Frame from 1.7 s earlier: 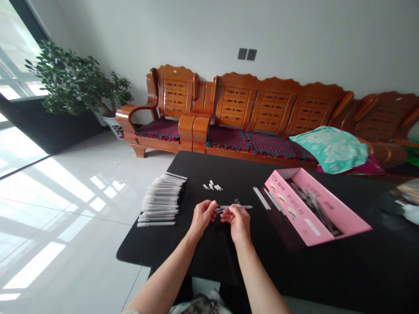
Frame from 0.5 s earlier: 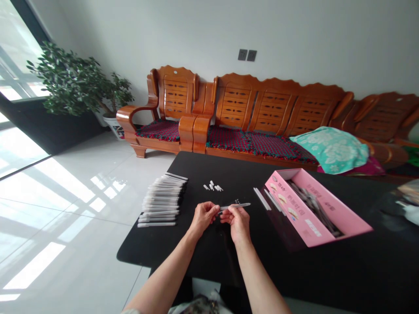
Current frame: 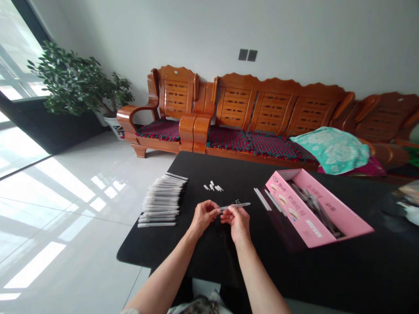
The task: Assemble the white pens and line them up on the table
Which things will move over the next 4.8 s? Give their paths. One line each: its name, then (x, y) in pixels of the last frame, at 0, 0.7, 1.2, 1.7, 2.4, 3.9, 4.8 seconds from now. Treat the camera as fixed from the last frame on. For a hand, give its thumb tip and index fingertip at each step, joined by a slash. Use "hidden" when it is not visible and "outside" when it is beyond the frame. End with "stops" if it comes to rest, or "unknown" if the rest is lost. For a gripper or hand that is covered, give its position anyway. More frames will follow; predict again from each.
white pen: (234, 206) (234, 206) (231, 207) (232, 210) (224, 208) (219, 211) (182, 188)
white pen cap: (206, 187) (206, 187) (207, 189) (208, 192) (209, 198) (213, 205) hidden
left hand: (223, 209)/(219, 210) (222, 209)/(219, 216) (206, 193)/(209, 182) (204, 194)/(209, 191) (209, 198)/(211, 197) (213, 198)/(215, 199) (170, 182)/(173, 181)
right hand: (229, 205)/(230, 206) (229, 207)/(229, 209) (229, 209)/(229, 211) (231, 212)/(230, 214) (230, 213)/(228, 217) (223, 210)/(222, 217) (232, 208)/(228, 213)

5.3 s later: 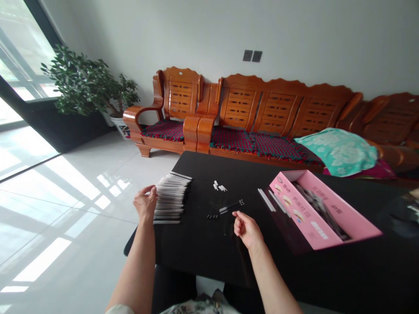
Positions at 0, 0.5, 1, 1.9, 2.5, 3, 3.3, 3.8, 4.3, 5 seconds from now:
white pen: (266, 200) (267, 197) (268, 195) (254, 189) (254, 187) (253, 188) (246, 188) (249, 190) (242, 190) (241, 190)
white pen cap: hidden hidden hidden hidden (215, 185) (215, 185) (215, 185) (215, 185) (218, 192) (224, 193)
thin ink refill: hidden hidden (232, 204) (233, 204) (232, 191) (232, 191) (229, 192) hidden hidden hidden
left hand: (156, 187)/(155, 187) (156, 185)/(156, 181) (198, 191)/(201, 189) (222, 206)/(224, 208) (221, 195)/(222, 197) (221, 195)/(222, 196) (222, 194)/(223, 195) (210, 185)/(213, 180) (216, 192)/(218, 193) (224, 192)/(224, 194)

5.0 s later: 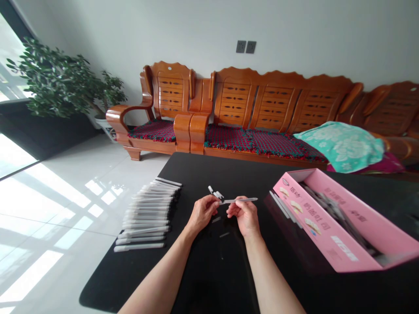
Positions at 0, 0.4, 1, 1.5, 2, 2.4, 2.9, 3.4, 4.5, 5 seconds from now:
white pen cap: (219, 203) (219, 203) (218, 203) (215, 201) (209, 207) (209, 207) (209, 207) hidden hidden hidden
left hand: (220, 202)/(220, 203) (220, 202)/(220, 204) (220, 202)/(220, 204) (213, 200)/(214, 202) (213, 214)/(212, 214) (208, 244)/(213, 231) (213, 229)/(216, 225) (215, 211)/(215, 212) (211, 202)/(212, 202) (216, 205)/(215, 204)

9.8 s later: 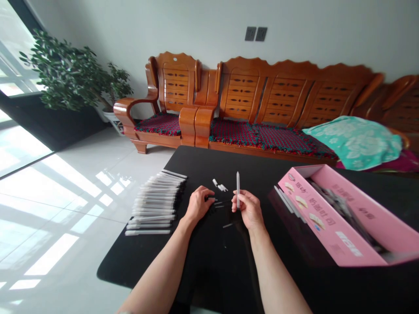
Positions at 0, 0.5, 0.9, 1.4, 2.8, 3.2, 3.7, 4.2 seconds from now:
white pen: (238, 190) (228, 193) (224, 195) (222, 196) (155, 184) hidden hidden hidden
white pen cap: (211, 199) (211, 189) (212, 192) (213, 193) hidden hidden hidden hidden
bunch of white pen barrels: (287, 201) (287, 201) (287, 201) (287, 201) (287, 201) (287, 201) (285, 196) (277, 198)
left hand: (212, 198)/(215, 195) (210, 189)/(213, 188) (211, 190)/(215, 190) (214, 190)/(214, 191) (136, 181)/(139, 177) (137, 191)/(139, 189) (141, 187)/(140, 182) (198, 182)/(202, 177)
right hand: (238, 195)/(236, 193) (235, 196)/(233, 196) (234, 198)/(233, 199) (232, 198)/(230, 199) (247, 190)/(241, 190) (247, 190)/(241, 191) (283, 200)/(284, 197) (280, 204)/(288, 207)

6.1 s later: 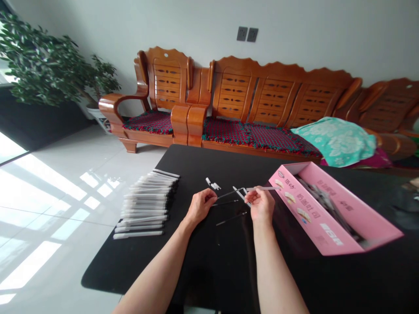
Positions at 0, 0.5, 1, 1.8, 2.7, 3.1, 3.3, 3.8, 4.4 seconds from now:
white pen: (261, 188) (256, 188) (251, 190) (253, 191) (235, 193) stops
small black pen plug: hidden hidden hidden (212, 205) (216, 197) (216, 197) (216, 197) hidden hidden
left hand: (216, 198)/(216, 200) (216, 199)/(217, 201) (206, 188)/(209, 186) (213, 204)/(211, 204) (217, 197)/(215, 198) (218, 197)/(215, 198) (218, 197)/(215, 198) (219, 198)/(216, 192) (218, 196)/(215, 195)
right hand: (257, 189)/(256, 188) (250, 188)/(250, 189) (249, 191)/(249, 189) (251, 191)/(251, 188) (229, 194)/(229, 192) (228, 194)/(228, 193) (228, 195)/(227, 193) (228, 193)/(227, 197) (228, 192)/(227, 196)

